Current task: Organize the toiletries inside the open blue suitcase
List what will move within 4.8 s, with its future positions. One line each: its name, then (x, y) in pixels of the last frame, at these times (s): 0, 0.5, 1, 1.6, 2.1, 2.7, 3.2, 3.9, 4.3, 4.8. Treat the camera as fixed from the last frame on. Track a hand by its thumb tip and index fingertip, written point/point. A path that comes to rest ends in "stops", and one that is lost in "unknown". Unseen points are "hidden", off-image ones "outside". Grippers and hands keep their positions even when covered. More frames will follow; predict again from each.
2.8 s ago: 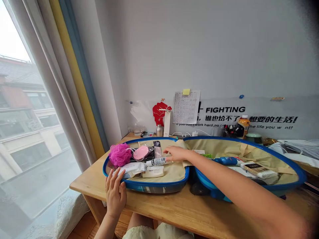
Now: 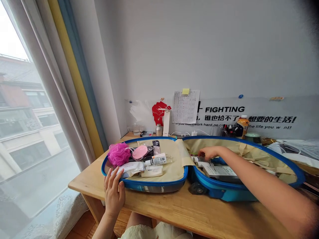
small clear bottle with white cap: (197, 160) (197, 160) (197, 160) (197, 160) (197, 160) (199, 159) (183, 140) (153, 165) stops
small white bottle: (203, 164) (203, 164) (203, 164) (203, 164) (203, 164) (203, 164) (203, 164) (203, 164) (203, 164) (197, 159)
right hand: (198, 159)/(198, 157) (197, 159)/(197, 158) (192, 147)/(192, 147) (159, 149)/(160, 148) (196, 156)/(196, 155) (198, 159)/(200, 159) (188, 147)/(185, 145) (156, 161)/(157, 159) (200, 161)/(197, 156) (194, 160)/(196, 159)

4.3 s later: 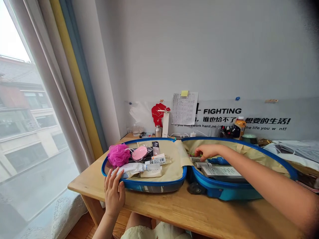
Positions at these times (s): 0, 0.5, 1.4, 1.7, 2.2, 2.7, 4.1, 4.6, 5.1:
small white bottle: (202, 165) (196, 160) (154, 157) stops
blue bottle: (218, 161) (218, 161) (218, 161) (220, 161) (222, 161) hidden (162, 151) stops
white bottle with green print: (200, 160) (200, 160) (200, 160) (200, 160) (200, 160) (200, 160) (200, 160) (199, 160) (195, 137)
right hand: (199, 162)/(196, 157) (192, 161)/(195, 159) (152, 154)/(153, 152) (174, 137)/(175, 138) (209, 158)/(212, 158) unknown

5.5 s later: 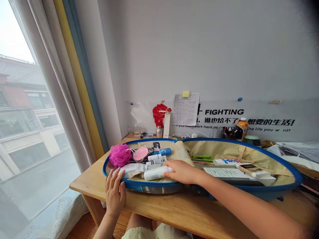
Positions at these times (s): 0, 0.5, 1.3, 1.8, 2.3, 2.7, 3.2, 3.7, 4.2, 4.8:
white bottle with green print: (158, 173) (152, 176) stops
white toothpaste tube: (226, 162) (226, 162) (219, 161) (214, 139) (146, 151) (140, 160) stops
lime green toothbrush: (201, 157) (201, 157) (201, 157) (201, 157) (201, 157) (201, 157) (201, 157) (200, 157) (201, 151) (154, 148)
right hand: (163, 174)/(162, 169) (166, 168)/(161, 163) (211, 161)/(212, 159) (215, 136)/(215, 131) (152, 148)/(153, 143) (147, 161)/(146, 156) (182, 136)/(182, 138) (198, 153)/(199, 154) (201, 148)/(204, 151) (158, 147)/(157, 145)

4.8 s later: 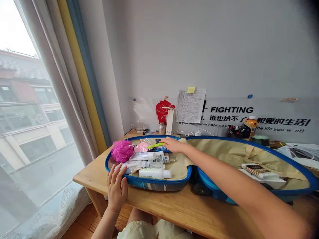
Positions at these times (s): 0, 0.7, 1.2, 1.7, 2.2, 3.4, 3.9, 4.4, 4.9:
lime green toothbrush: (208, 160) (208, 160) (208, 160) (208, 160) (208, 160) (205, 161) (201, 133) (177, 162) (177, 161)
right hand: (160, 144)/(160, 142) (183, 132)/(184, 132) unknown

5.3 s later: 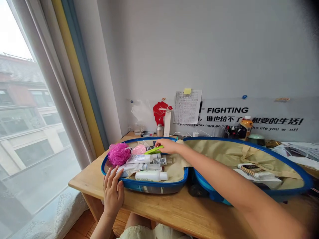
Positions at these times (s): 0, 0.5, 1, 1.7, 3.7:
flat lime green comb: hidden hidden (203, 161) hidden (150, 152)
right hand: (157, 149)/(156, 147) (186, 145)/(187, 145) (196, 161)/(198, 161) unknown

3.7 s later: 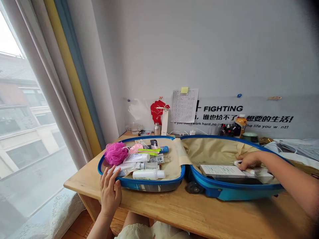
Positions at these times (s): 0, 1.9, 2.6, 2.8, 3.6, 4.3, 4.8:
long white and silver box: (224, 171) (222, 170) (221, 168) (220, 156) (151, 141) (154, 142) (154, 142)
blue and white box: (263, 177) (263, 177) (263, 177) (263, 177) (263, 177) (263, 177) (251, 172)

